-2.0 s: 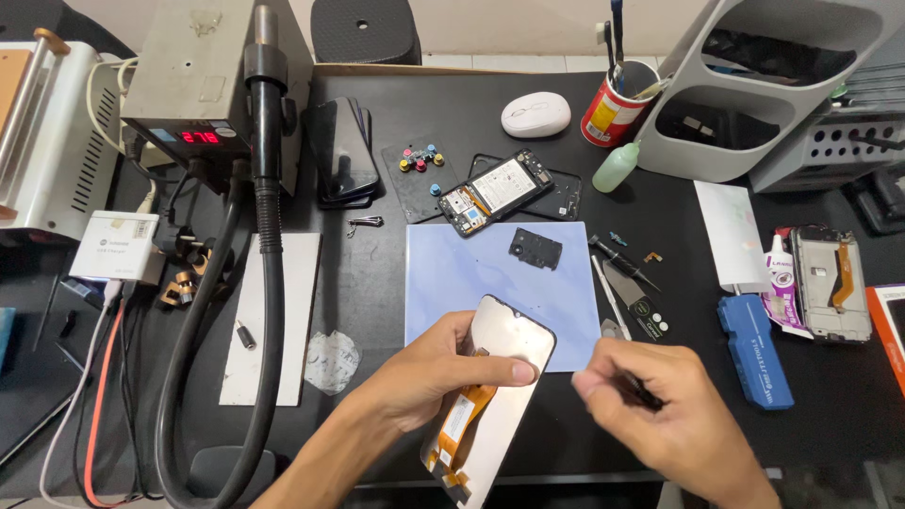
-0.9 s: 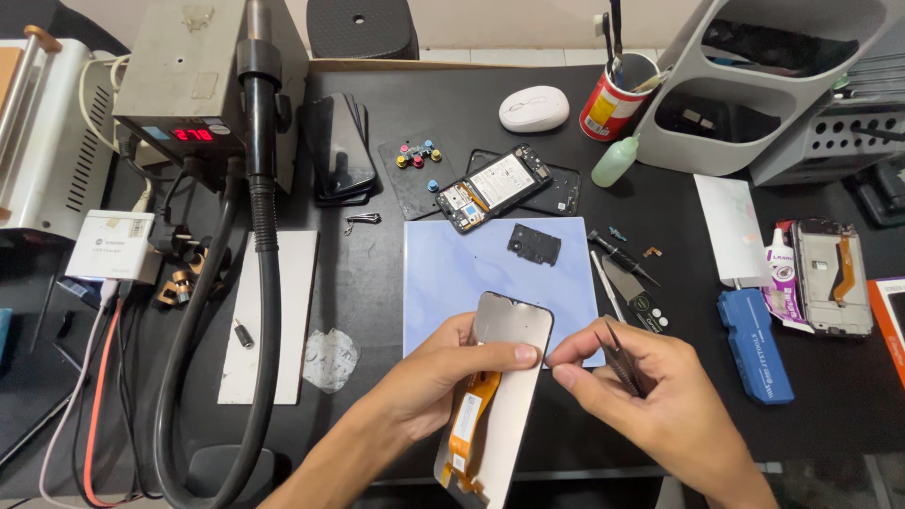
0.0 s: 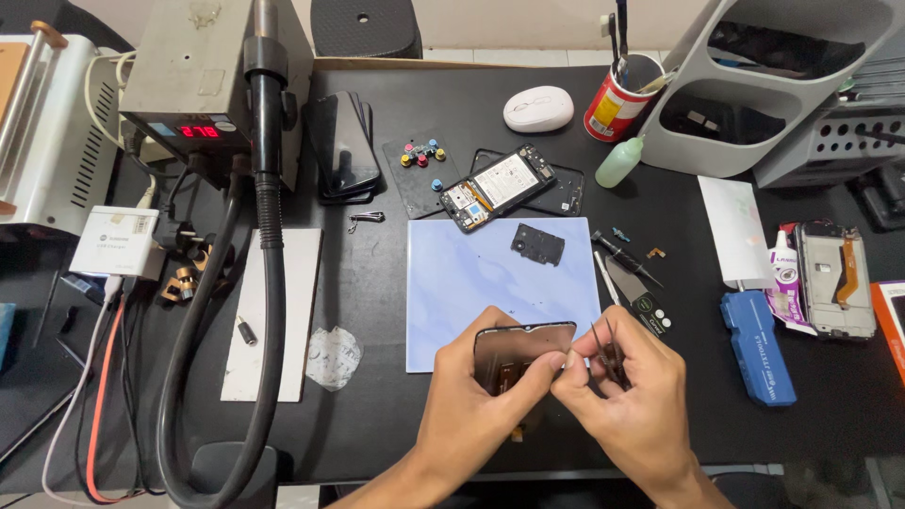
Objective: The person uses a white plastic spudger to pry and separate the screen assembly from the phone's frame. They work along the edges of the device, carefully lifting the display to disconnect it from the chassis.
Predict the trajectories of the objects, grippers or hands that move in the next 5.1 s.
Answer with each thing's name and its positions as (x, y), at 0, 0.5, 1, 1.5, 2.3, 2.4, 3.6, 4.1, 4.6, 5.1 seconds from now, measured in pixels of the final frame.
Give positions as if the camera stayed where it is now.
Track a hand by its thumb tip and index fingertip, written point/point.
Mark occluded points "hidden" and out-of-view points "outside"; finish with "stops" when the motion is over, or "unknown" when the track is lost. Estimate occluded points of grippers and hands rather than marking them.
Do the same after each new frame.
phone display panel with orange flex cable: (520, 370) (470, 336) (470, 335) (461, 330) (473, 320) (480, 326) (658, 278) (699, 288) stops
metal tweezers: (609, 353) (620, 351) (603, 375) (602, 334) (690, 251) (701, 238) (708, 236) (689, 249) (703, 254) (700, 257)
black phone chassis with battery: (498, 188) (498, 188) (498, 188) (498, 188) (498, 188) (498, 188) (498, 188) (498, 188) (522, 187) (518, 186)
left hand: (554, 366)/(543, 357) (452, 271)/(468, 271) (449, 268)/(466, 268) (435, 267)/(454, 266) (451, 307)/(464, 284) (463, 310)/(471, 289) (659, 284)/(626, 252) (681, 302)/(684, 276) (509, 221)/(500, 176) (504, 224)/(499, 173)
right hand: (563, 358)/(584, 360) (580, 368)/(581, 371) (553, 397)/(556, 399) (569, 343)/(575, 336) (684, 259)/(692, 251) (701, 249)/(703, 246) (723, 251)/(718, 232) (688, 261)/(705, 244) (690, 262)/(713, 248) (674, 256)/(702, 241)

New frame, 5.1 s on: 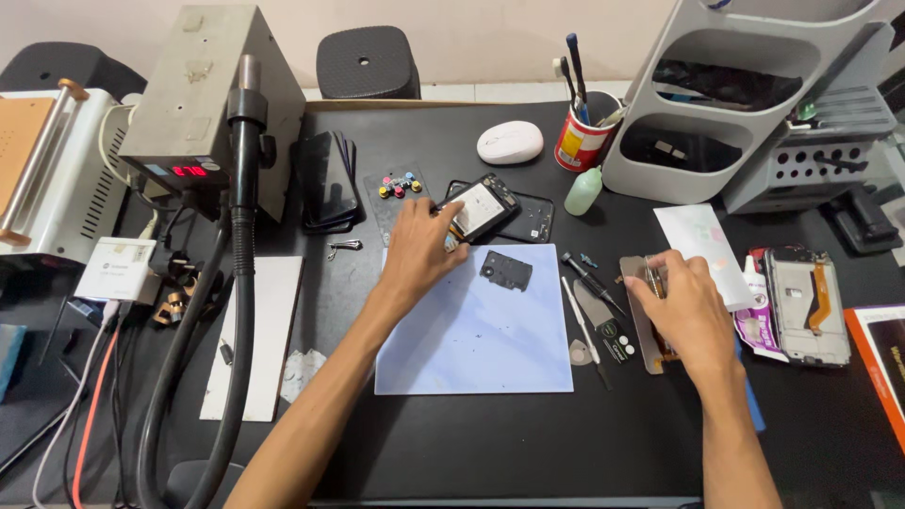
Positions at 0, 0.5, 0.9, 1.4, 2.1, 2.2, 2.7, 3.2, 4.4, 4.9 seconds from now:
black phone chassis with battery: (472, 213) (465, 303) (473, 370) (471, 384) (448, 365) (435, 349) (427, 333) (433, 351) (435, 354) (438, 356)
white-handled spudger with dark blade: (583, 324) (583, 324) (583, 324) (583, 324) (583, 324) (583, 324) (583, 324) (568, 324) (585, 359) (541, 441)
left hand: (464, 248)/(458, 202) (421, 327)/(469, 292) (422, 378)/(490, 350) (421, 399)/(495, 376) (449, 421)/(441, 322) (427, 397)/(417, 304) (424, 381)/(414, 288) (438, 396)/(442, 308) (441, 403)/(440, 310) (441, 407)/(443, 311)
right hand: (625, 281)/(654, 266) (523, 315)/(515, 293) (505, 373)/(493, 349) (505, 396)/(501, 364) (486, 377)/(489, 347) (470, 387)/(476, 348) (469, 401)/(490, 343) (566, 357)/(575, 328) (571, 364)/(575, 353) (525, 432)/(531, 431)

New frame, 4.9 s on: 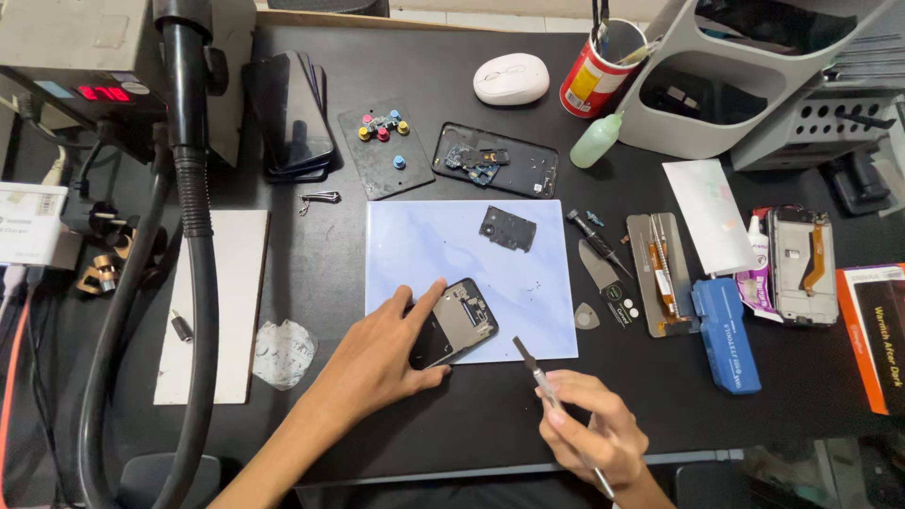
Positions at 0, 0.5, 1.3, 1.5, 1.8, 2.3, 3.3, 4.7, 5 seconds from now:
white-handled spudger with dark blade: (564, 420) (550, 389) (536, 390) (534, 387) (532, 387) (528, 382) (526, 376) stops
left hand: (439, 380)/(438, 274) (441, 376)/(438, 272) (455, 368)/(436, 275) (459, 367)/(438, 277) (460, 366)/(438, 278) (455, 364)/(437, 277) stops
right hand: (537, 406)/(550, 408) (530, 374)/(542, 360) (511, 368)/(521, 358) (510, 369)/(519, 356) (510, 370)/(521, 357) (511, 370)/(519, 360) (509, 361)/(517, 352) (499, 354)/(509, 347) (498, 355)/(508, 346)

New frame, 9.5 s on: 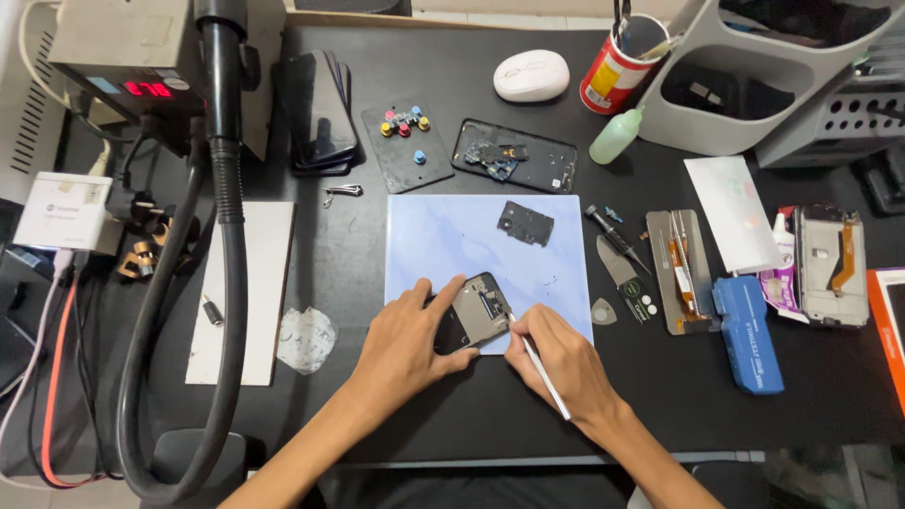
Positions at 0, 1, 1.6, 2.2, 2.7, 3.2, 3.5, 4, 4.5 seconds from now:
white-handled spudger with dark blade: (533, 356) (531, 355) (529, 353) (546, 347) (547, 368) (542, 368) (541, 368) (529, 354) (544, 371)

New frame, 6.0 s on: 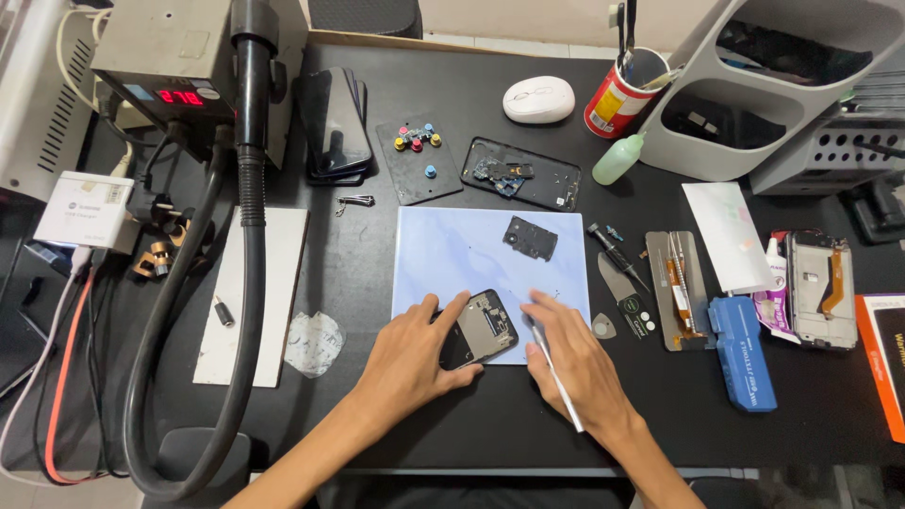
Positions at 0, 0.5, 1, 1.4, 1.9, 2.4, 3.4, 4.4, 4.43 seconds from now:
white-handled spudger with dark blade: (553, 370) (540, 383) (531, 366) (531, 361) (534, 368) (532, 359) (540, 380) (544, 393) (544, 393)
right hand: (533, 346)/(532, 310) (520, 366)/(528, 350) (514, 352)/(522, 341) (512, 342)/(524, 336) (514, 348)/(522, 338) (512, 343)/(519, 332) (518, 356)/(529, 350) (522, 366)/(535, 362) (522, 367)/(535, 363)

